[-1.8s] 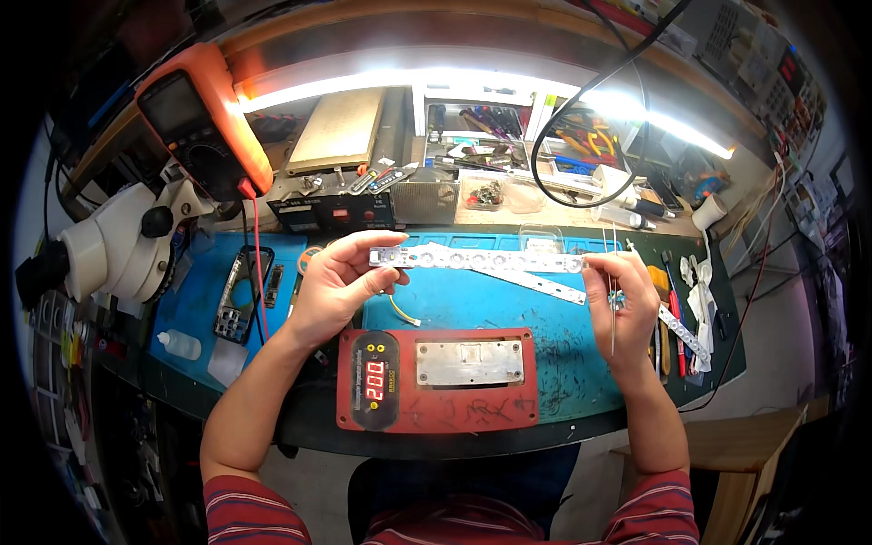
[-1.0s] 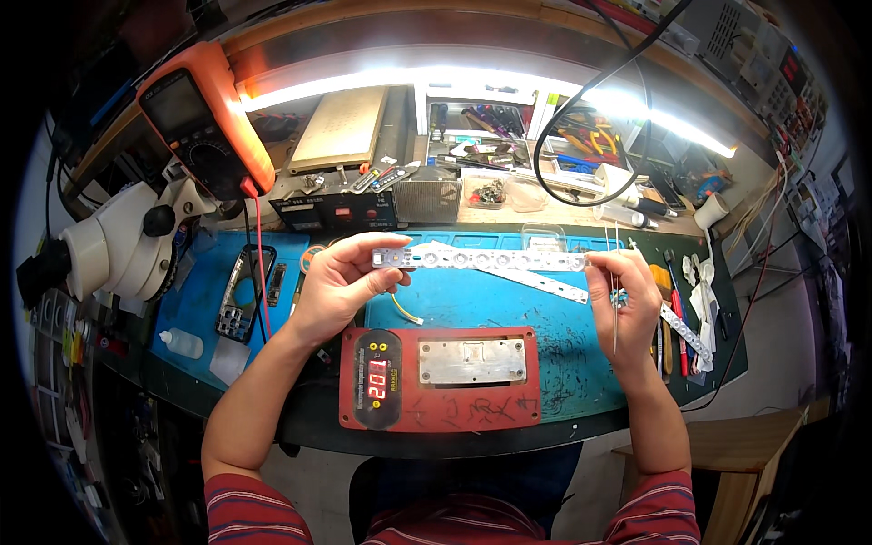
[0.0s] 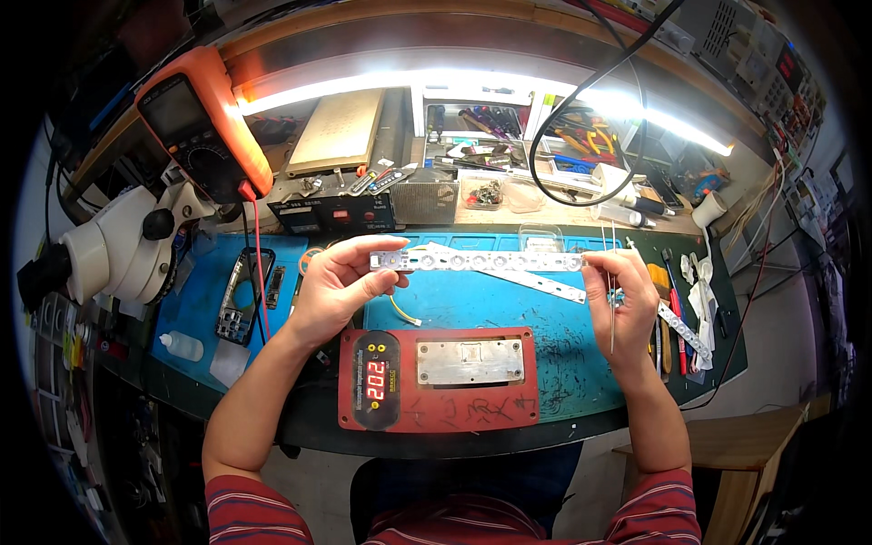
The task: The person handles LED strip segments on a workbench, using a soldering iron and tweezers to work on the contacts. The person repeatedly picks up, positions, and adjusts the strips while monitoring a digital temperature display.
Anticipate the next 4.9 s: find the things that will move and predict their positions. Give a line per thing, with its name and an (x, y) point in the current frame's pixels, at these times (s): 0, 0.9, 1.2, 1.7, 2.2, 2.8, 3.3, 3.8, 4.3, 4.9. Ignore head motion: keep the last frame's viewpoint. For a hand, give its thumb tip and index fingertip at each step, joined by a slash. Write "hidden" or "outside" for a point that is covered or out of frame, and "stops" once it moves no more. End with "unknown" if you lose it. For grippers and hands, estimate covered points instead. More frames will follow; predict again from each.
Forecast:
metal tweezers: (610, 290) (612, 291) (612, 291) (612, 291) (609, 290) (588, 293) (587, 293) (589, 294) (597, 291) (599, 290)
right hand: (589, 269)/(591, 260) (589, 268)/(592, 259) (589, 268)/(592, 258) (588, 269)/(592, 259) (588, 269)/(590, 257) (562, 292)/(564, 265) (561, 291)/(563, 270) (562, 292)/(565, 269) (573, 280)/(577, 261) (576, 278)/(577, 264)

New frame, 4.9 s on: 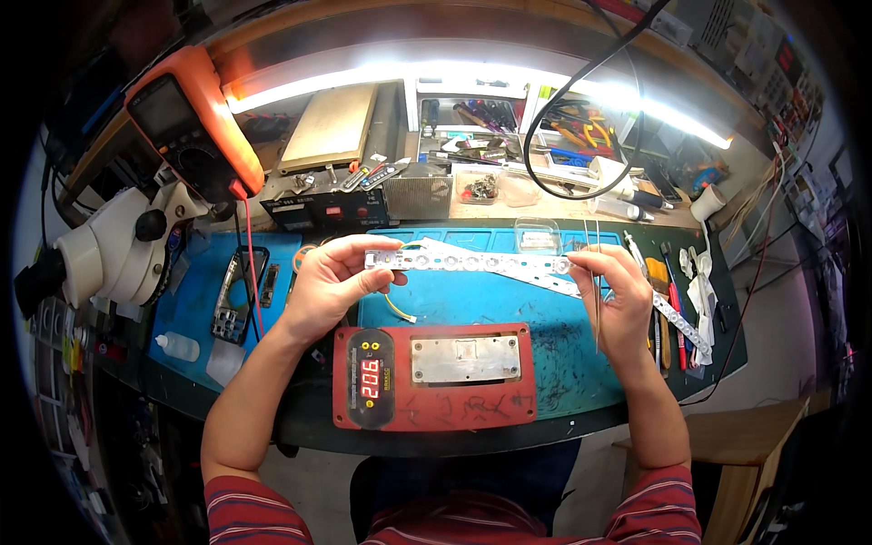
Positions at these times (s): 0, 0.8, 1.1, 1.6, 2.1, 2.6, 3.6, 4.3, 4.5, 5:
white LED strip with round lenses: (469, 262) (466, 260) (458, 267) (463, 288) (466, 301) (466, 299) (469, 296) (454, 281) (451, 282) (459, 315)
metal tweezers: (597, 285) (591, 287) (588, 297) (585, 337) (606, 295) (615, 290) (609, 296) (586, 268) (597, 265) (591, 324)
left hand: (387, 274)/(397, 245) (386, 265)/(394, 239) (377, 256)/(386, 241) (365, 246)/(382, 252) (375, 251)/(391, 259) (378, 255)/(398, 261) (360, 243)/(386, 252) (340, 233)/(366, 239) (338, 235)/(364, 242) (359, 249)/(382, 260)
right hand: (573, 273)/(574, 259) (570, 275)/(571, 261) (563, 286)/(563, 272) (561, 317)/(551, 305) (575, 299)/(587, 284) (594, 289)/(588, 272) (591, 298)/(582, 287) (573, 270)/(568, 284) (572, 267)/(566, 282) (562, 330)/(558, 320)

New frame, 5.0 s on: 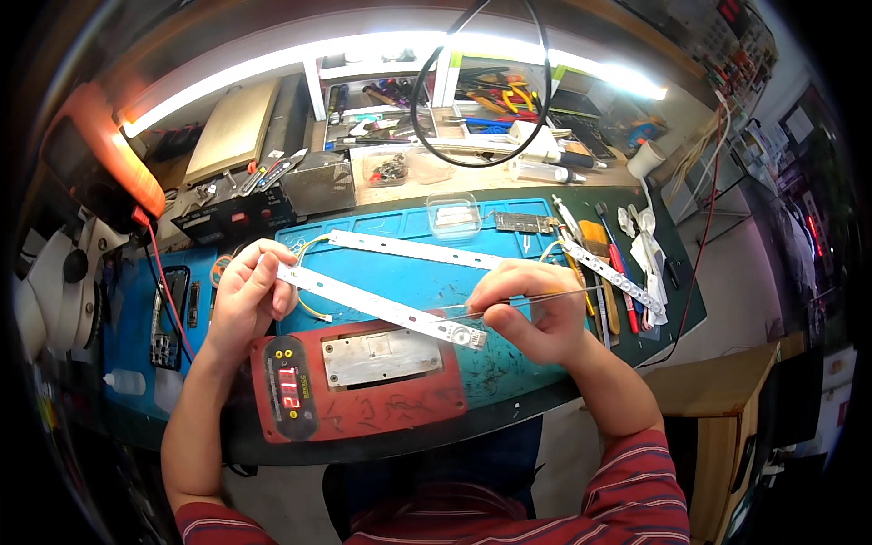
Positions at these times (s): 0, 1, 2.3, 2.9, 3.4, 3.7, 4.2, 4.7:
metal tweezers: (515, 301) (515, 327) (515, 324) (511, 316) (512, 316) (510, 320) stops
left hand: (265, 253)/(291, 261) (278, 260)/(298, 268) (290, 266)/(303, 269) (291, 262)/(308, 266) stops
right hand: (483, 312)/(478, 301) (472, 332)/(474, 328) (474, 327)/(474, 329) (472, 324)/(473, 326) (468, 323)/(468, 326) (472, 324)/(472, 327) stops

